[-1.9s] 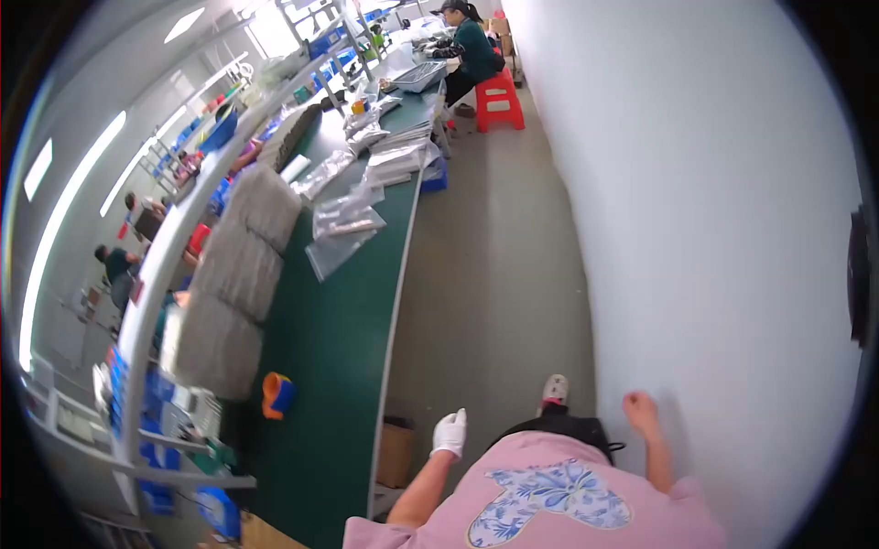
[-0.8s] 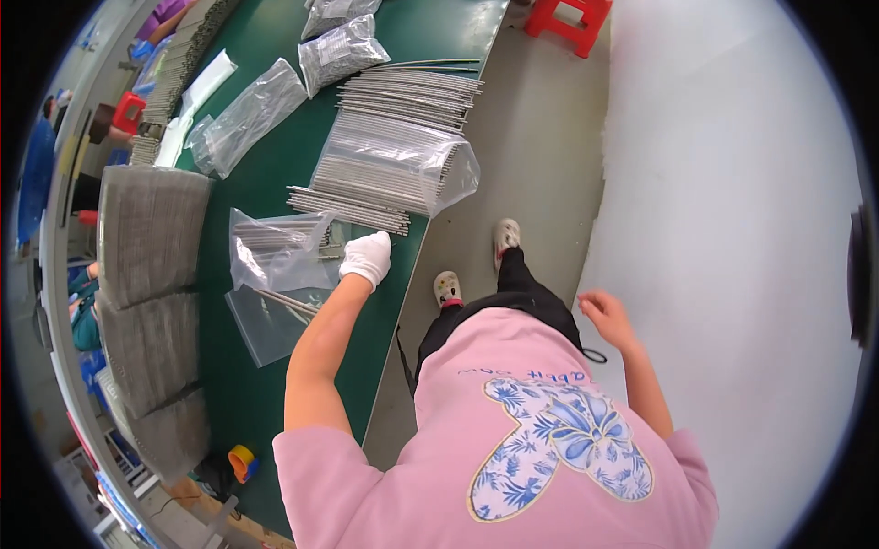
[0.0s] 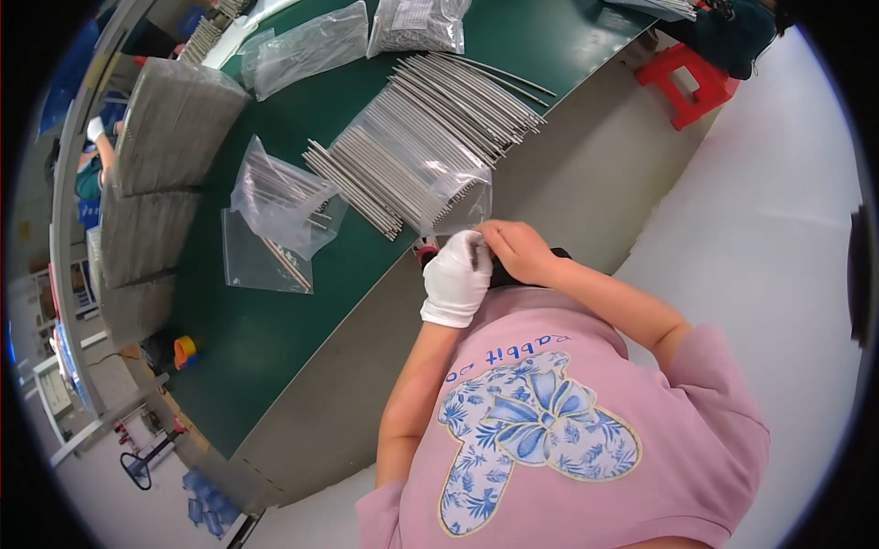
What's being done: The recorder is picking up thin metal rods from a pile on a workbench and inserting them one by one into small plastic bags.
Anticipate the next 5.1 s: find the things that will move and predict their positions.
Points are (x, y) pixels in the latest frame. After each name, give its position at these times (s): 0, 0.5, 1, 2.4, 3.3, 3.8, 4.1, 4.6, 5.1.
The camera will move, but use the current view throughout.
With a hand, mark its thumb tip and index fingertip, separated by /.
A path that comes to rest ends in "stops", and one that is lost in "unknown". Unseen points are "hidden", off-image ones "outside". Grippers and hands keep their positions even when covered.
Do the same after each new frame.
bunch of thin metal rods: hidden hidden (444, 202) (452, 200) (369, 176) (334, 243) (339, 251) (348, 255) (344, 258)
small metal pin: (481, 232) (584, 233) (655, 237) hidden hidden (486, 213) (332, 253) (329, 255) (325, 257)
left hand: (485, 244)/(478, 237) (436, 216)/(451, 218) (424, 204)/(446, 207) (458, 221)/(460, 219) (374, 157)/(394, 165) (337, 226)/(340, 234) (349, 243)/(347, 240) (362, 245)/(354, 237) (356, 252)/(351, 238)
right hand: (484, 237)/(478, 240) (537, 221)/(524, 223) (644, 242)/(633, 237) (639, 242)/(632, 244) (614, 221)/(605, 224) (491, 216)/(487, 209) (351, 249)/(338, 245) unknown

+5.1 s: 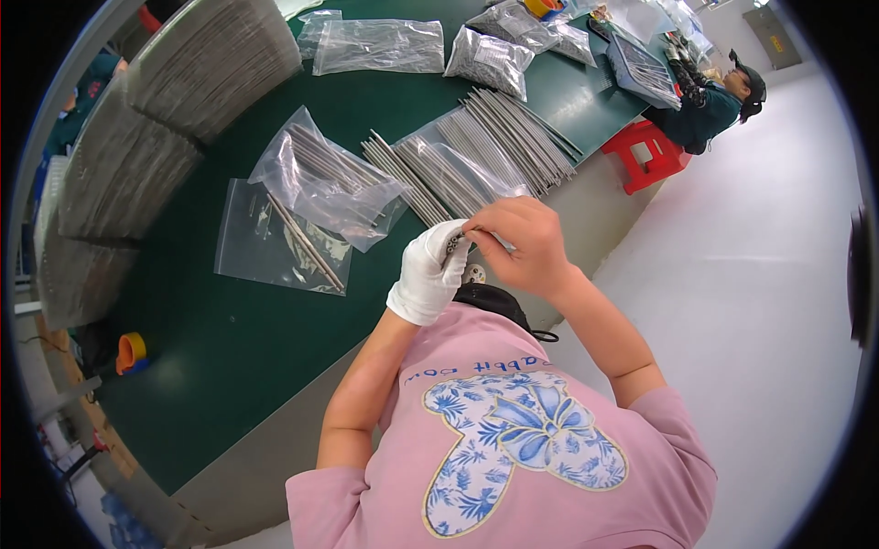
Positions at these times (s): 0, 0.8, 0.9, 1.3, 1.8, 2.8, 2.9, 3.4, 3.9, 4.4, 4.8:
right hand: (478, 232)/(474, 230) (484, 229)/(485, 228) (483, 230)/(485, 229) (488, 224)/(492, 223) (484, 225)/(485, 222) (476, 241)/(474, 236) (476, 243)/(474, 237) (483, 235)/(483, 233) (475, 242)/(474, 240) (485, 243)/(485, 241) (476, 249)/(477, 247)

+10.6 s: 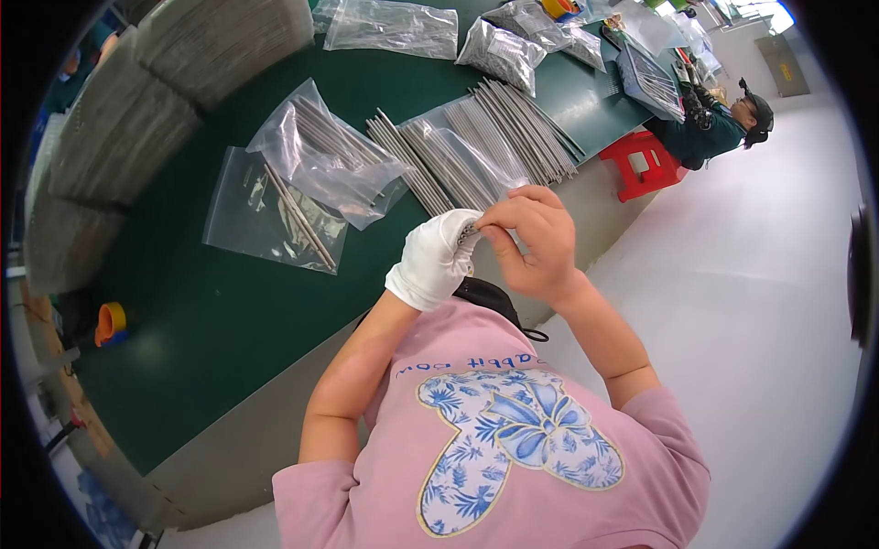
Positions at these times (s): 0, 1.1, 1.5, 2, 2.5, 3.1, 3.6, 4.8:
right hand: (488, 224)/(490, 225) (484, 223)/(489, 220) (484, 223)/(488, 217) (484, 224)/(485, 216) (487, 220)/(485, 218) (493, 220)/(493, 218) (496, 218)/(496, 217) (506, 218)/(507, 216)

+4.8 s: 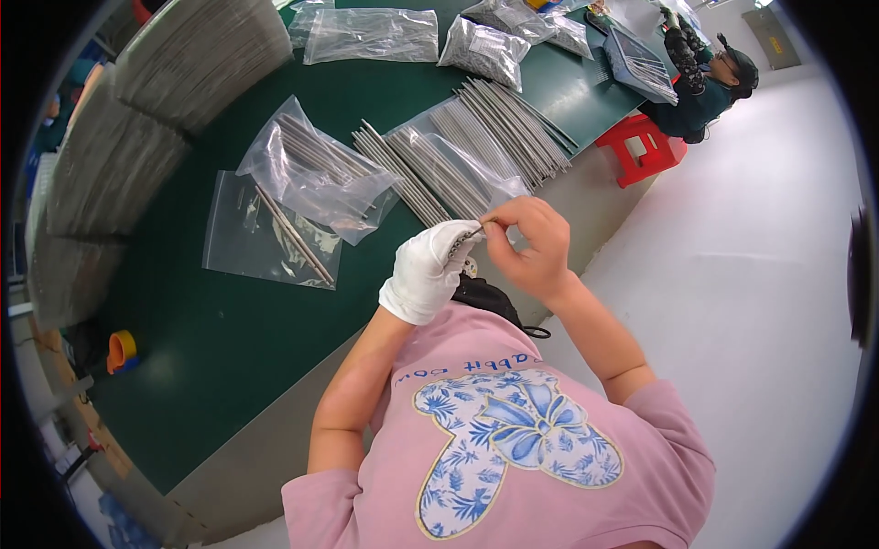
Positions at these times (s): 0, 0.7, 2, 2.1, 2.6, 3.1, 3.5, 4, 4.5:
bunch of thin metal rods: (459, 244) (446, 251) (530, 129) (519, 127) (505, 131) hidden hidden hidden hidden
small metal pin: (477, 231) (467, 235) (655, 271) (656, 274) (657, 248) (641, 209) (628, 185) (628, 212) (627, 229)
left hand: (470, 243)/(475, 230) (458, 250)/(462, 240) (560, 170)/(542, 167) (551, 168)/(534, 165) (536, 168)/(528, 164) (524, 221)/(520, 218) (488, 221)/(466, 213) (475, 218)/(447, 212) (464, 225)/(429, 186)
right hand: (493, 224)/(494, 223) (480, 235)/(481, 234) (664, 270)/(660, 270) (665, 274)/(662, 274) (666, 247)/(662, 247) (648, 205)/(646, 208) (635, 181)/(634, 182) (634, 209)/(632, 211) (633, 225)/(632, 227)

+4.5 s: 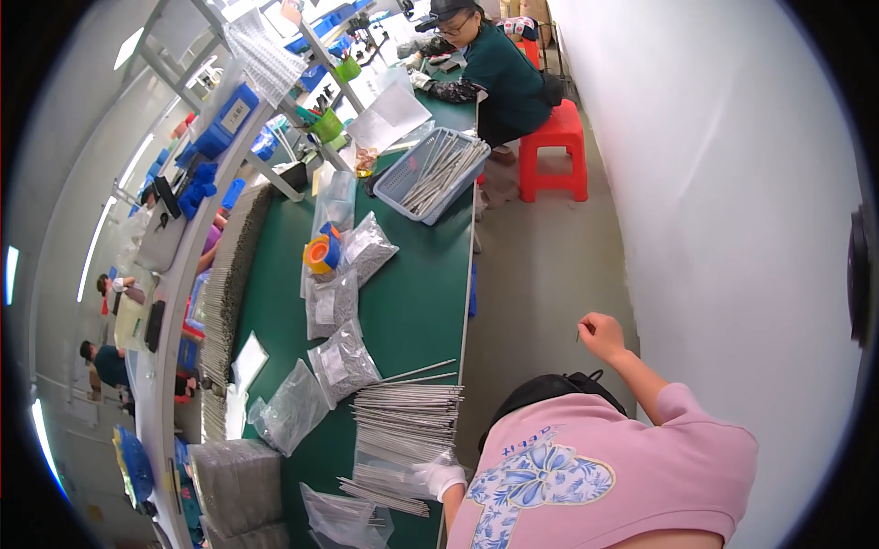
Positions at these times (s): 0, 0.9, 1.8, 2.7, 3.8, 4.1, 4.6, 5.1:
small metal pin: (578, 336) (576, 344) hidden (582, 325) (566, 342) (555, 364) (538, 395) (482, 453)
bunch of thin metal rods: hidden hidden hidden (456, 473) (473, 477) (440, 498) outside (386, 547)
left hand: (457, 466)/(411, 467) (444, 468)/(431, 471) (475, 462)/(476, 465) (472, 465)/(442, 476) (477, 466)/(461, 475) (450, 480)/(447, 492) outside (377, 536)/(387, 541)
right hand: (580, 326)/(582, 326) (576, 336)/(578, 336) (564, 331)/(567, 329) (580, 316)/(584, 315) (569, 344)/(571, 344) (573, 365)/(575, 363) (535, 388)/(539, 385) (478, 448)/(478, 445)

